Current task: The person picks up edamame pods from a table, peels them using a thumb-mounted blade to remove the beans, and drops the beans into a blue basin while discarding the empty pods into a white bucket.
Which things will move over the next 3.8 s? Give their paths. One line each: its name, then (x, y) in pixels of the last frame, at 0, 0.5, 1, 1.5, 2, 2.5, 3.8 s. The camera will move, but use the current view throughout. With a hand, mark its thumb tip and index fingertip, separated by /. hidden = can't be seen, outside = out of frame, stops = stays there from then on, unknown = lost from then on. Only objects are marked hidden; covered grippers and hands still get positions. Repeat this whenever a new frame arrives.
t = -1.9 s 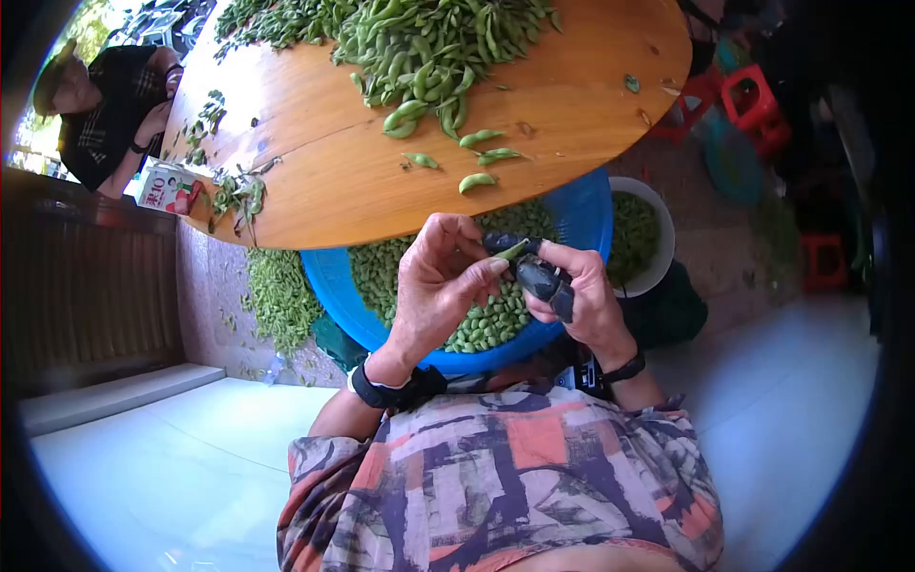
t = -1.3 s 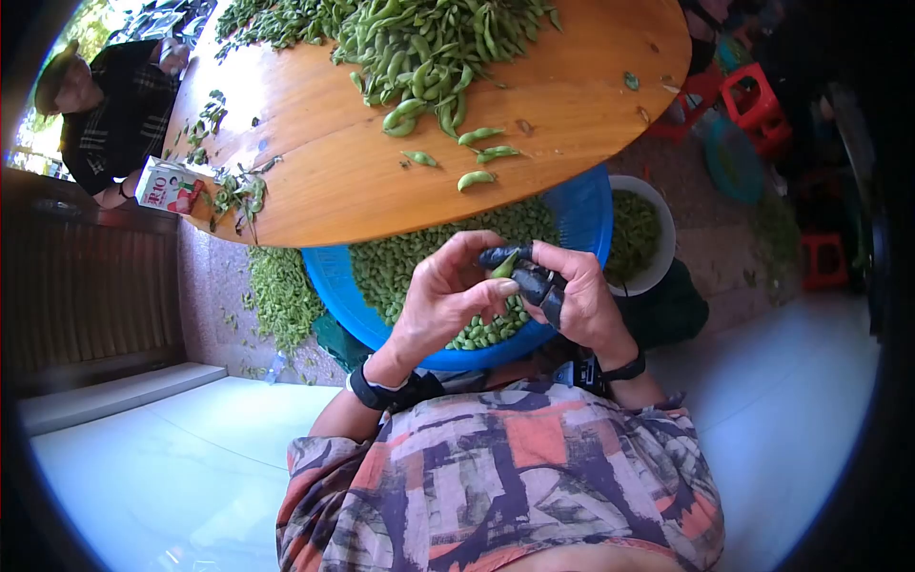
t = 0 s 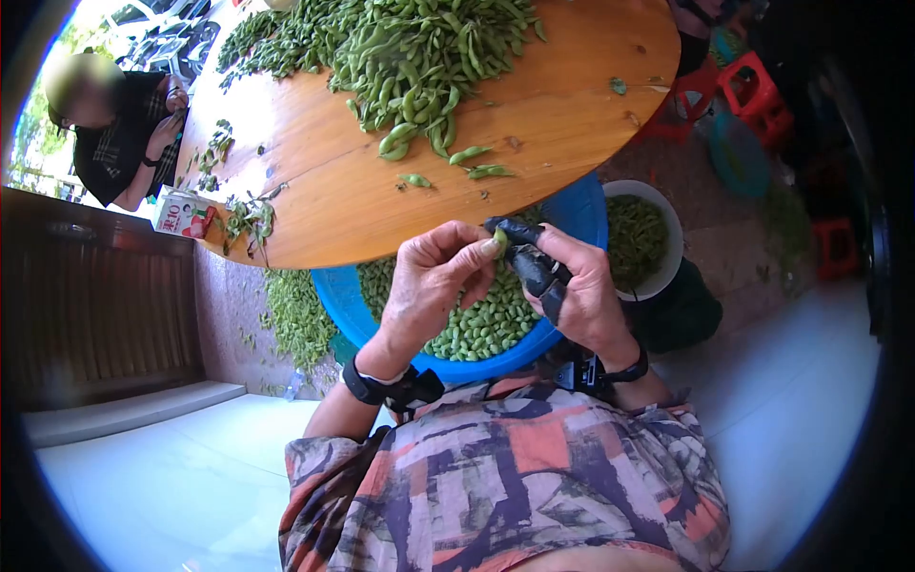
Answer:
green edamame pod: (497, 242) (499, 264) (489, 272) (499, 262) (499, 266) hidden hidden
left hand: (493, 245)/(498, 252) (483, 257)/(490, 269) (502, 273)/(494, 274) (478, 259)/(492, 270) (493, 279)/(506, 246) (484, 263)/(509, 247) (409, 165)/(416, 151)
right hand: (530, 270)/(511, 245) (529, 277)/(512, 274) (513, 285)/(505, 263) (523, 264)/(506, 270) (520, 276)/(510, 273) (663, 247)/(659, 225) (620, 234)/(621, 219)

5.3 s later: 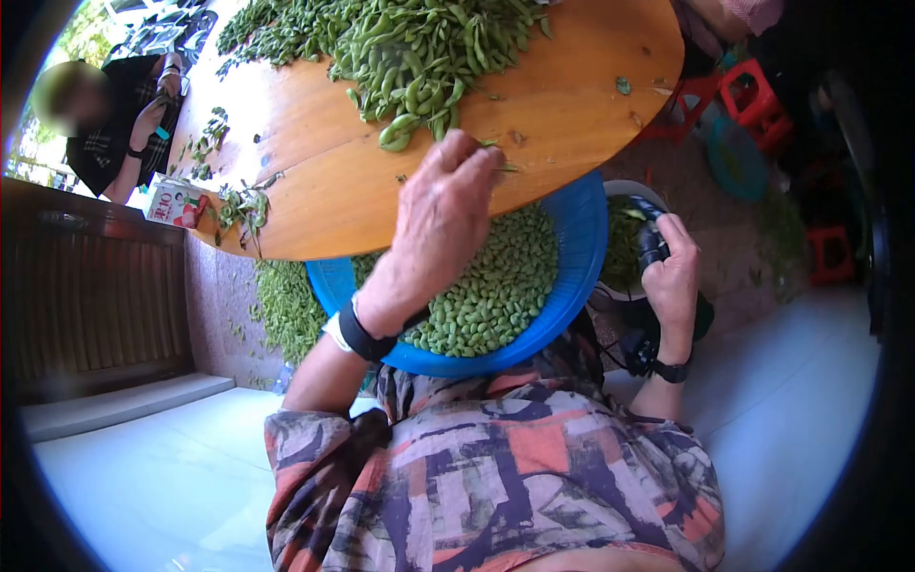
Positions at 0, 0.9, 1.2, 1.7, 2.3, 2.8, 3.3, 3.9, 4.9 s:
green edamame pod: hidden (503, 143) (482, 136) (516, 160) (508, 204) (510, 211) (506, 227) (505, 246) (501, 240)
left hand: (491, 182)/(498, 158) (482, 156)/(484, 148) (461, 127)/(466, 116) (505, 169)/(511, 166) (494, 206)/(500, 212) (492, 220)/(488, 228) (487, 228)/(485, 242) (510, 264)/(494, 242) (497, 256)/(519, 232)
right hand: (658, 249)/(653, 221) (546, 166)/(512, 148) (556, 146)/(534, 131) (549, 174)/(518, 159) (545, 228)/(518, 231) (519, 244)/(502, 242) (523, 248)/(503, 238) (529, 274)/(519, 259) (521, 284)/(521, 249)

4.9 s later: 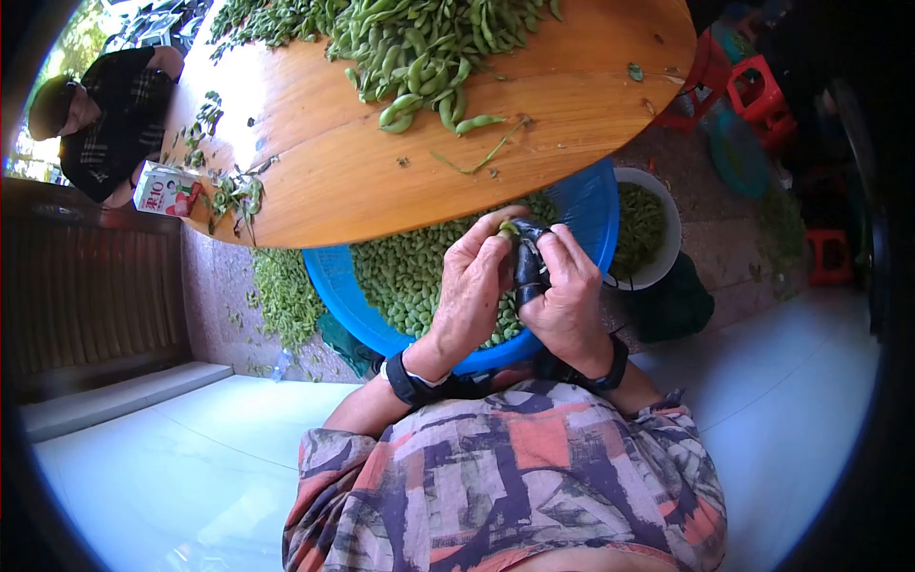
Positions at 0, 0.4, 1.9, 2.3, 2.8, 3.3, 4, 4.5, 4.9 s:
green edamame pod: (508, 229) (591, 207) hidden hidden hidden hidden hidden hidden hidden
green edamame pod: (479, 123) (479, 123) (518, 240) (506, 246) (495, 243) (681, 200) hidden hidden hidden
left hand: (504, 245)/(527, 221) (517, 285)/(535, 275) (516, 255)/(517, 261) (496, 237)/(506, 268) (487, 259)/(498, 254) (417, 240)/(395, 194) (679, 94)/(659, 46) (387, 60)/(394, 50) (394, 118)/(389, 98)
right hand: (528, 275)/(530, 238) (607, 247)/(603, 240) (555, 246)/(532, 251) (547, 263)/(525, 244) (521, 265)/(511, 238) (695, 245)/(692, 212) (715, 237)/(719, 188) (491, 196)/(464, 153) (591, 117)/(580, 90)

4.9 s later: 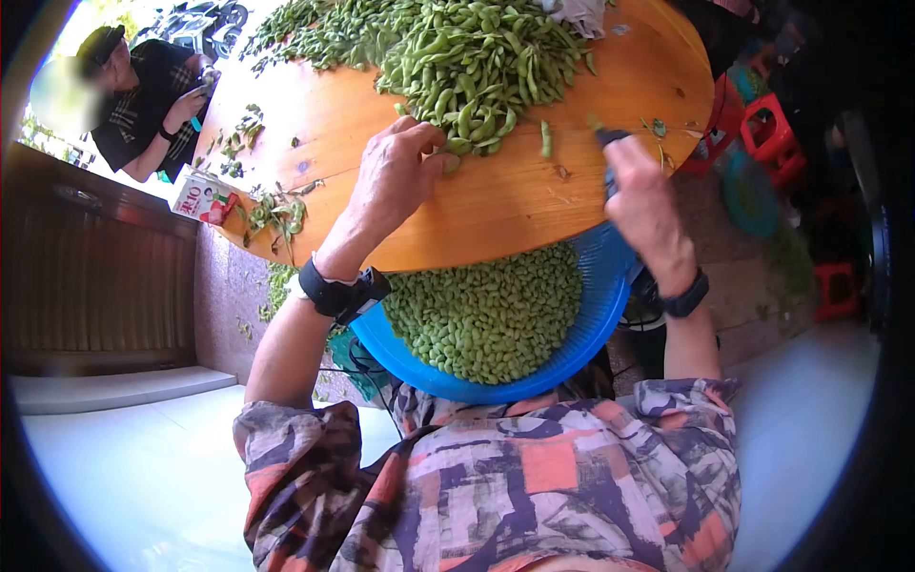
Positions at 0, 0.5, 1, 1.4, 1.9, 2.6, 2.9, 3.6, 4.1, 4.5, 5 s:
green edamame pod: (448, 160) (478, 184) (542, 264) (537, 277) (537, 305) (529, 301) (520, 293) (537, 281) (541, 300) (528, 296) (512, 283)
small green edamame pod: (595, 123) (672, 103) stops
left hand: (442, 159)/(438, 139) (475, 194)/(469, 186) (513, 281)/(530, 271) (535, 284)/(542, 276) (533, 312)/(534, 324) (529, 309)/(526, 300) (521, 294)/(537, 286) (530, 300)/(522, 313) (537, 309)/(527, 315) (530, 306)/(526, 313) (515, 296)/(527, 310)
right hand: (618, 171)/(610, 146) (608, 214)/(585, 176) (554, 280)/(548, 244) (563, 289)/(561, 279) (570, 301)/(541, 306) (551, 324)/(543, 304) (543, 335)/(539, 297) (570, 295)/(551, 307) (563, 306)/(543, 312) (543, 326)/(536, 316) (543, 313)/(535, 299)

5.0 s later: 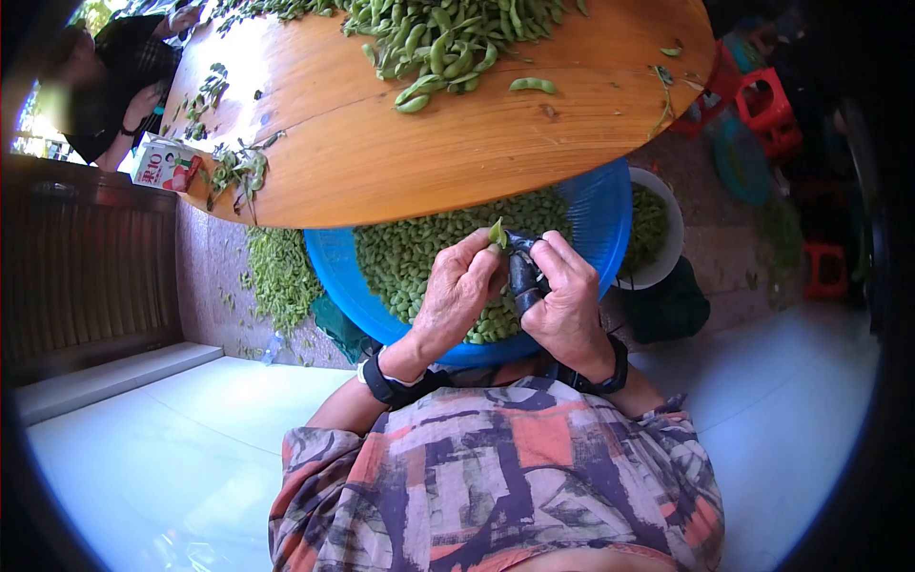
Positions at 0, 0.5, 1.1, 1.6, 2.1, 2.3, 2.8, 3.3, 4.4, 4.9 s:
long green edamame pod: (533, 84) (533, 84) (542, 85) (583, 158) (535, 210) (541, 225) (539, 249) (533, 317) (519, 244) (517, 239)
left hand: (499, 248)/(513, 264) (495, 254)/(520, 250) (532, 105)/(546, 85) (573, 169)/(574, 158) (517, 225)/(504, 210) (526, 236)/(510, 207) (545, 255)/(541, 228) (549, 296)/(535, 302) (518, 249)/(538, 225) (519, 262)/(534, 242)
right hand: (531, 267)/(522, 251) (534, 259)/(525, 243) (695, 247)/(693, 223) (637, 205)/(600, 199) (573, 223)/(546, 238) (569, 233)/(542, 246) (564, 279)/(560, 268) (566, 310)/(565, 324) (541, 285)/(536, 249) (542, 282)/(540, 245)

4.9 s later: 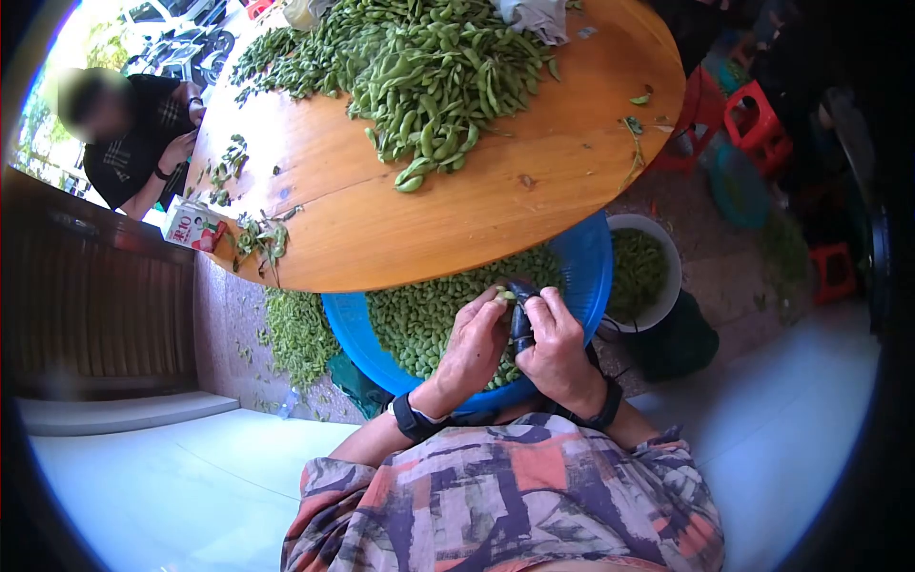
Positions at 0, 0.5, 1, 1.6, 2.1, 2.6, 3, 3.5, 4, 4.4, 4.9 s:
long green edamame pod: (506, 296) (504, 297) (591, 262) hidden hidden hidden hidden hidden hidden hidden hidden
small green edamame pod: (640, 99) (640, 99) (640, 99) (641, 99) (591, 153) (504, 243) (519, 256) (517, 277) (520, 292) (510, 307) (617, 249)
left hand: (507, 317)/(520, 298) (494, 305)/(515, 288) (517, 312)/(532, 301) (521, 332)/(530, 328) (500, 268)/(513, 250) (480, 236)/(496, 234) (504, 263)/(506, 256) (502, 275)/(508, 275) (507, 297)/(507, 300) (504, 304)/(500, 307) (480, 307)/(492, 295)
right hand: (529, 332)/(523, 300) (523, 321)/(518, 293) (610, 280)/(605, 286) (661, 106)/(649, 84) (612, 138)/(600, 102) (530, 262)/(514, 200) (533, 279)/(511, 243) (545, 296)/(518, 274) (534, 302)/(516, 291) (521, 312)/(522, 308) (629, 289)/(629, 265)

